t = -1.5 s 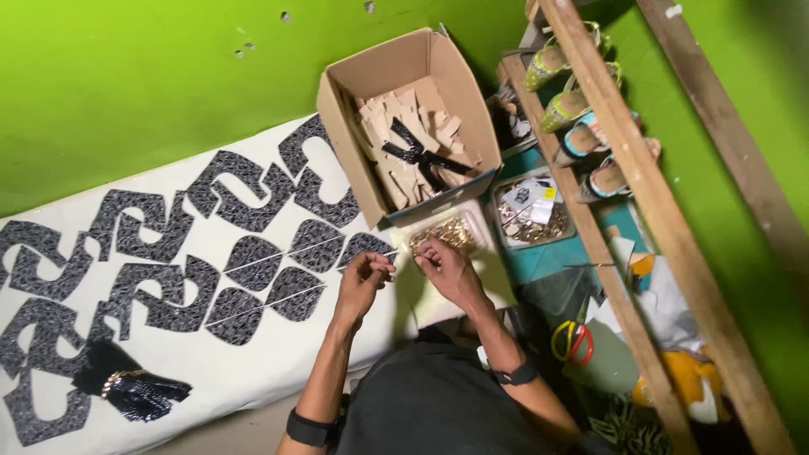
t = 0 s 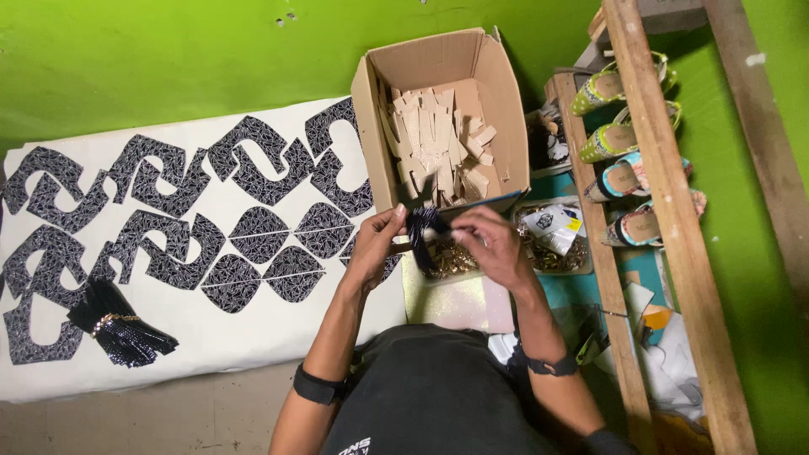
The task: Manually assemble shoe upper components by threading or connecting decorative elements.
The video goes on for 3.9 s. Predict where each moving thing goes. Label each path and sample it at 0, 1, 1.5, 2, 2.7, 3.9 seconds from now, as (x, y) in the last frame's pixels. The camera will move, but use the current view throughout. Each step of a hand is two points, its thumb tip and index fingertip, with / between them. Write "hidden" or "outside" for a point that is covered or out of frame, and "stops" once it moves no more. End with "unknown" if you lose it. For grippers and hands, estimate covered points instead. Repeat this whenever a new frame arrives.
black glossy H-shaped shoe upper: (420, 230) (398, 271) (398, 268) (405, 267) (409, 268) (412, 271)
gold chain ornament: hidden hidden hidden (460, 253) (447, 267) (410, 271)
left hand: (400, 209)/(415, 219) (394, 265)/(398, 261) (403, 272)/(401, 254) (404, 270)/(399, 253) (405, 278)/(404, 252) (408, 285)/(407, 255)
right hand: (458, 233)/(454, 223) (465, 254)/(461, 241) (459, 251)/(457, 236) (459, 255)/(460, 245) (457, 263)/(459, 249) (431, 271)/(431, 267)

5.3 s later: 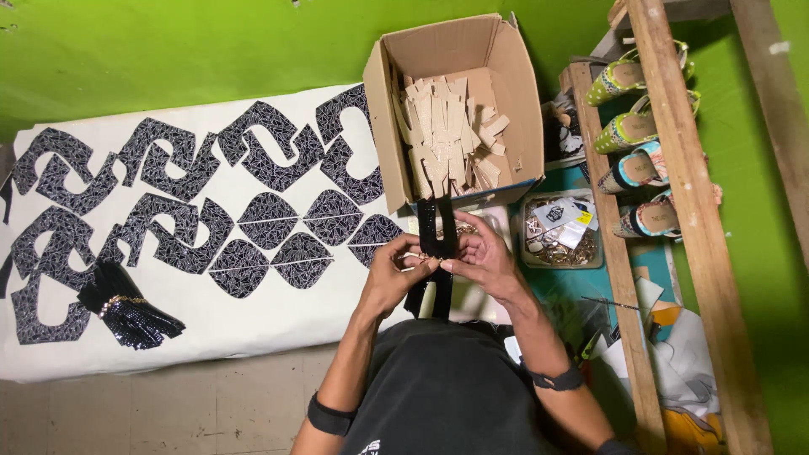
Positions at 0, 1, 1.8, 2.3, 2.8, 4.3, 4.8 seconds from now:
black glossy H-shaped shoe upper: (435, 257) (436, 254) (435, 252) (422, 259) (404, 270) (191, 315) (185, 320)
gold chain ornament: (432, 259) (434, 255) (434, 253) (422, 262) (404, 273) (190, 318) (184, 322)
left hand: (436, 264)/(432, 250) (423, 253)/(426, 248) (420, 255)/(415, 238) (415, 266)/(410, 254) (388, 280)/(381, 271) (136, 350)/(129, 347) (120, 359)/(109, 362)
right hand: (444, 266)/(453, 214) (447, 257)/(449, 238) (447, 257)/(451, 230) (433, 266)/(435, 243) (407, 276)/(406, 253) (131, 344)/(128, 333) (141, 343)/(140, 332)

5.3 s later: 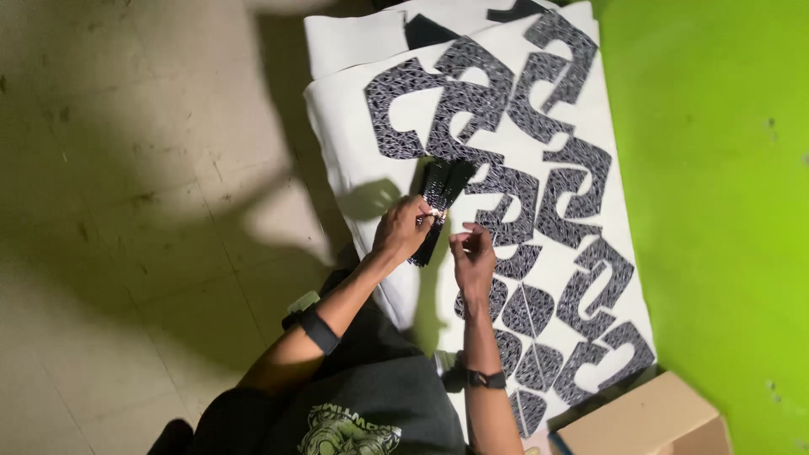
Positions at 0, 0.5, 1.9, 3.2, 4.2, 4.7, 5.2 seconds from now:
black glossy H-shaped shoe upper: (436, 212) (454, 181) stops
gold chain ornament: (436, 212) (460, 181) stops
left hand: (430, 218)/(424, 210) (524, 326)/(524, 321) outside outside outside outside outside
right hand: (452, 239)/(465, 228) (534, 363)/(538, 357) (599, 436)/(600, 423) (600, 430)/(606, 424) outside outside outside

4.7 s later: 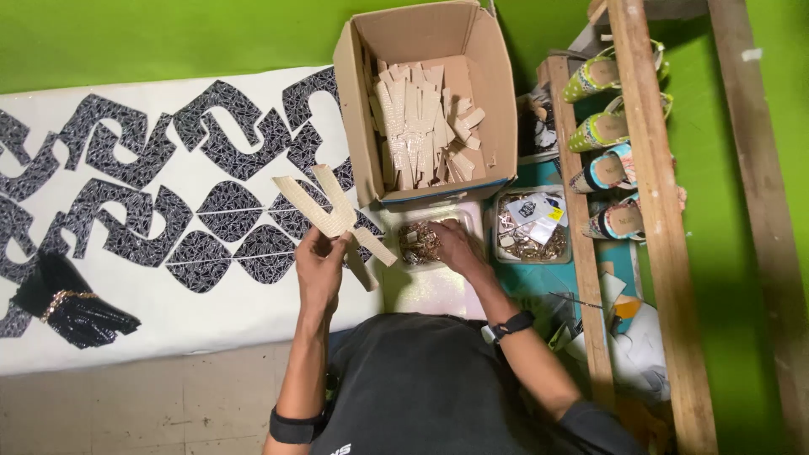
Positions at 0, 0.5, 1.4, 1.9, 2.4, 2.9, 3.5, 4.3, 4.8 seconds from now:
beige H-shaped shoe upper: (344, 230) (358, 232) (375, 220) (381, 236) (383, 238) (383, 235) (374, 213) (380, 235) (395, 262)
small square metal ornament: hidden hidden (413, 232) (391, 235) (390, 244) (387, 238) (374, 223) (386, 252) hidden
left hand: (347, 235)/(348, 228) (361, 237)/(355, 225) (370, 227)/(367, 210) (375, 246)/(369, 221) (376, 251)/(370, 228) (369, 246)/(366, 222) (361, 231)/(357, 205) (375, 265)/(366, 235) (369, 275)/(369, 252)
right hand: (441, 249)/(429, 223) (440, 242)/(440, 239) (425, 238)/(416, 219) (406, 243)/(397, 227) (404, 248)/(402, 230) (399, 242)/(401, 224) (390, 231)/(386, 194) (398, 263)/(399, 228) (401, 268)/(397, 240)

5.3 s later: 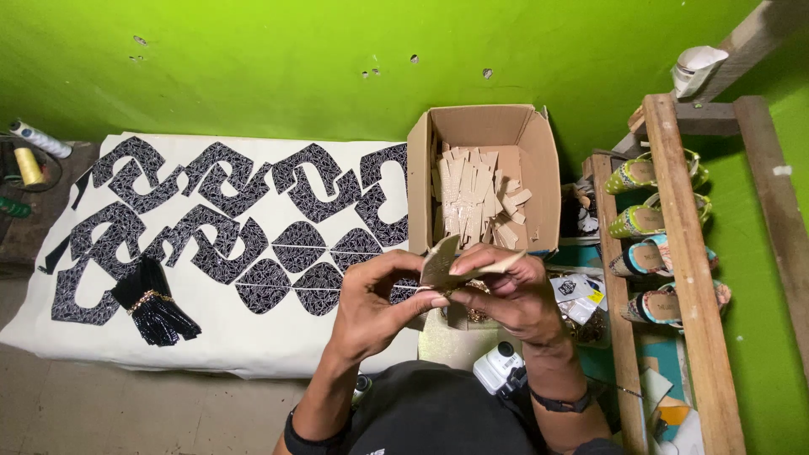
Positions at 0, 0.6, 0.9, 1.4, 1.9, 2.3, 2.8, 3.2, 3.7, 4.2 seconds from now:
beige H-shaped shoe upper: (449, 281) (445, 290) (442, 289) (447, 281) (460, 286) (419, 285) (427, 288) (457, 293) (442, 291) (442, 293)
small square metal ornament: hidden (445, 299) (443, 295) (447, 288) (440, 289) (435, 290) (429, 291) (458, 300) (443, 298) hidden
left hand: (439, 302)/(436, 275) (437, 305)/(429, 277) (436, 303)/(425, 271) (433, 288)/(430, 264) (437, 297)/(424, 264) (422, 299)/(409, 270) (429, 298)/(417, 263) (442, 296)/(435, 277) (433, 298)/(424, 285) (429, 301)/(425, 285)
right hand: (459, 299)/(458, 276) (459, 304)/(456, 280) (459, 299)/(452, 277) (461, 294)/(453, 272) (456, 298)/(458, 276) (433, 299)/(435, 282) (442, 293)/(438, 278) (469, 304)/(473, 275) (457, 310)/(458, 295) (451, 308)/(468, 284)

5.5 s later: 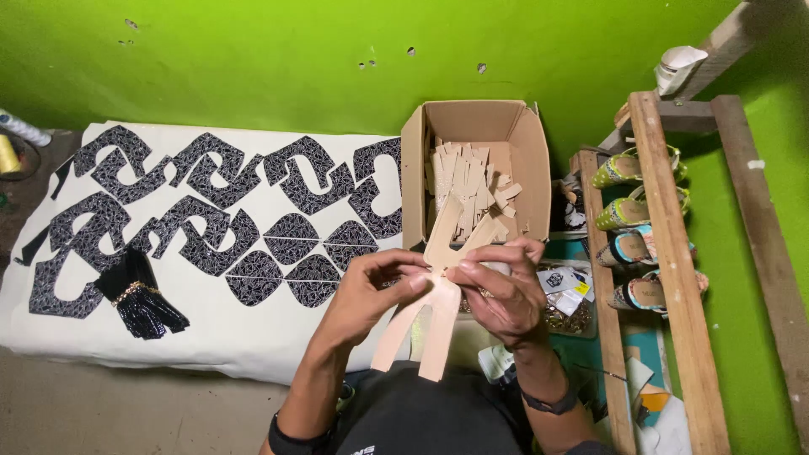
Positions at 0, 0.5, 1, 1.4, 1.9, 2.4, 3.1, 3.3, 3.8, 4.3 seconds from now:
beige H-shaped shoe upper: (441, 274) (431, 262) (437, 271) (437, 282) (438, 271) (436, 263) (408, 260) (394, 270) (340, 314) (312, 330)
small square metal ornament: hidden hidden hidden hidden hidden hidden (412, 262) (397, 272) (341, 313) (313, 329)
left hand: (414, 274)/(425, 268) (422, 271)/(420, 256) (426, 286)/(427, 267) (425, 299)/(422, 288) (425, 284)/(419, 270) (423, 281)/(423, 265) (374, 263)/(360, 243) (373, 278)/(370, 267) (333, 317)/(325, 310) (299, 333)/(301, 336)
right hand: (452, 274)/(466, 263) (451, 272)/(450, 248) (448, 283)/(444, 269) (442, 296)/(439, 283) (443, 285)/(441, 263) (450, 290)/(453, 253) (420, 275)/(415, 250) (408, 282)/(402, 259) (346, 312)/(341, 300) (317, 326)/(316, 317)

